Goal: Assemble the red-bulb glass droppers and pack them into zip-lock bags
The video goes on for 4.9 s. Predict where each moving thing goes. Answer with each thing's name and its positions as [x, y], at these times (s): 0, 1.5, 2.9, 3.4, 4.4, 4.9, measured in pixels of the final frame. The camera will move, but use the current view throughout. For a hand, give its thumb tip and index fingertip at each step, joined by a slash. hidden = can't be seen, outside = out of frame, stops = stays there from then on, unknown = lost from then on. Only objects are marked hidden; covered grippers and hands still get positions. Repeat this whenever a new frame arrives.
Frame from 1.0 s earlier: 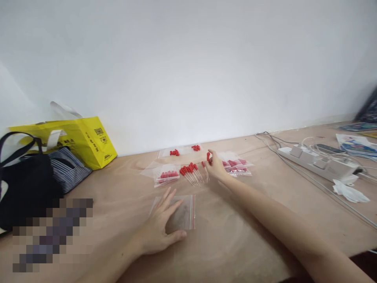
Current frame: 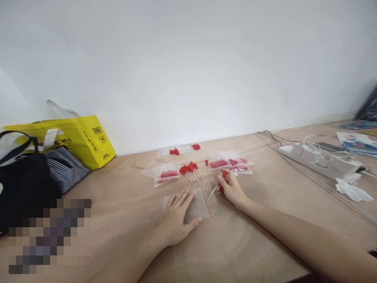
clear zip-lock bag: [187, 206] [195, 206] stops
red-bulb glass dropper: [217, 186] [195, 207] [189, 205] stops
red-bulb glass dropper: [209, 169] [209, 169] [218, 172] [210, 188] [194, 203] [193, 209]
left hand: [200, 218]/[194, 193] [193, 221]/[196, 198] [178, 222]/[184, 206] stops
right hand: [217, 176]/[220, 171] [204, 200]/[203, 200] [219, 162]/[221, 155] [217, 176]/[218, 173] [203, 197]/[204, 200] [201, 169]/[202, 169]

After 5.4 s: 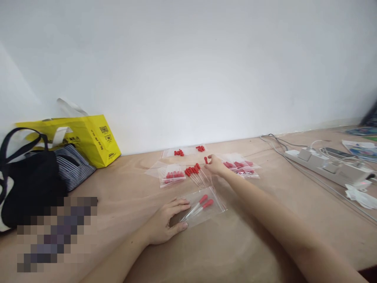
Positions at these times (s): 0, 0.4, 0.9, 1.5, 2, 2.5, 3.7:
red-bulb glass dropper: [208, 167] [229, 183] [210, 203] [202, 206] [199, 208] [199, 208] hidden
red-bulb glass dropper: hidden [203, 171] [203, 171] [203, 171] [203, 171] hidden [207, 198]
right hand: [206, 167]/[205, 159] [228, 177]/[230, 169] [217, 203]/[215, 198] [214, 208]/[215, 208] [205, 168]/[206, 165] unknown

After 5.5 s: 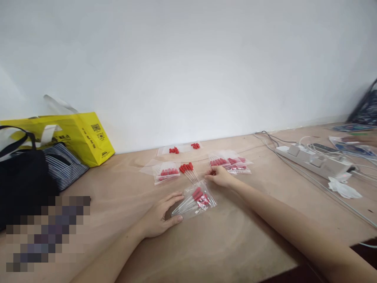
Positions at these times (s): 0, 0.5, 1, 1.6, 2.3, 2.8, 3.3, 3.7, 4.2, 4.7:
clear zip-lock bag: [194, 200] [194, 203] [194, 202] [195, 202] [196, 204] [196, 204] [195, 203] [196, 206] [182, 202] [190, 190]
red-bulb glass dropper: [194, 171] hidden hidden [214, 178] [203, 188] [197, 197] [193, 197] [192, 199] hidden hidden

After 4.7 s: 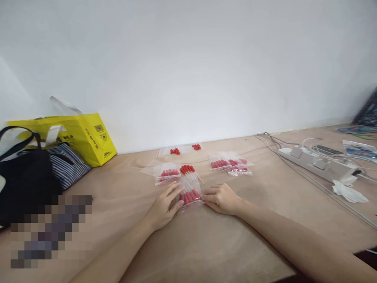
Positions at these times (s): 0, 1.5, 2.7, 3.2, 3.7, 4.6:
left hand: [181, 202]/[185, 190] [185, 198]/[189, 199] [181, 197]/[186, 197] [182, 196]/[186, 197] [183, 196]/[189, 197] [168, 191]/[172, 181]
right hand: [205, 201]/[202, 200] [201, 196]/[200, 196] [199, 194]/[197, 193] [193, 194]/[191, 193] [190, 196]/[191, 197] [202, 188]/[198, 189]

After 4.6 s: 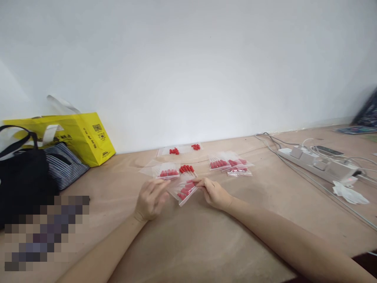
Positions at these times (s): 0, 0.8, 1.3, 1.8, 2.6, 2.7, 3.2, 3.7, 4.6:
clear zip-lock bag: [185, 189] [210, 165] stops
clear zip-lock bag: [149, 169] [149, 169] [143, 170] [140, 164] [177, 208] [180, 210] [175, 208] [176, 206] hidden
red-bulb glass dropper: [195, 174] [195, 174] [195, 174] [195, 174] [195, 174] [195, 174] [195, 174] [202, 170] [213, 186]
left hand: [166, 192]/[170, 182] [151, 176]/[148, 177] [144, 172]/[133, 176] [133, 164]/[134, 163] [160, 205]/[146, 199] [168, 214]/[166, 199] [195, 215]/[193, 194] [193, 221]/[191, 197] unknown
right hand: [201, 189]/[197, 190] [219, 170]/[216, 170] [199, 177]/[201, 180] [199, 177]/[201, 182] [200, 178]/[203, 183] [200, 181]/[201, 183] [195, 172]/[196, 170] [200, 169]/[200, 156] [213, 179]/[216, 171]

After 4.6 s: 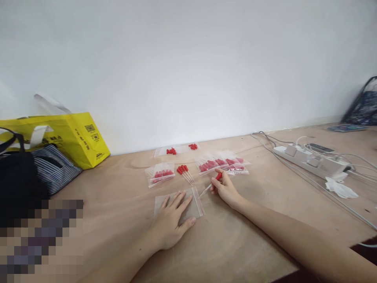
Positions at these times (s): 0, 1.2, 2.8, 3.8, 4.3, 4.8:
clear zip-lock bag: hidden [179, 206] [182, 206] [192, 204] stops
red-bulb glass dropper: [211, 185] [196, 205] [187, 213] [190, 209] stops
right hand: [212, 178]/[214, 170] [203, 199]/[204, 194] [198, 206]/[199, 202] [205, 201]/[203, 202] unknown

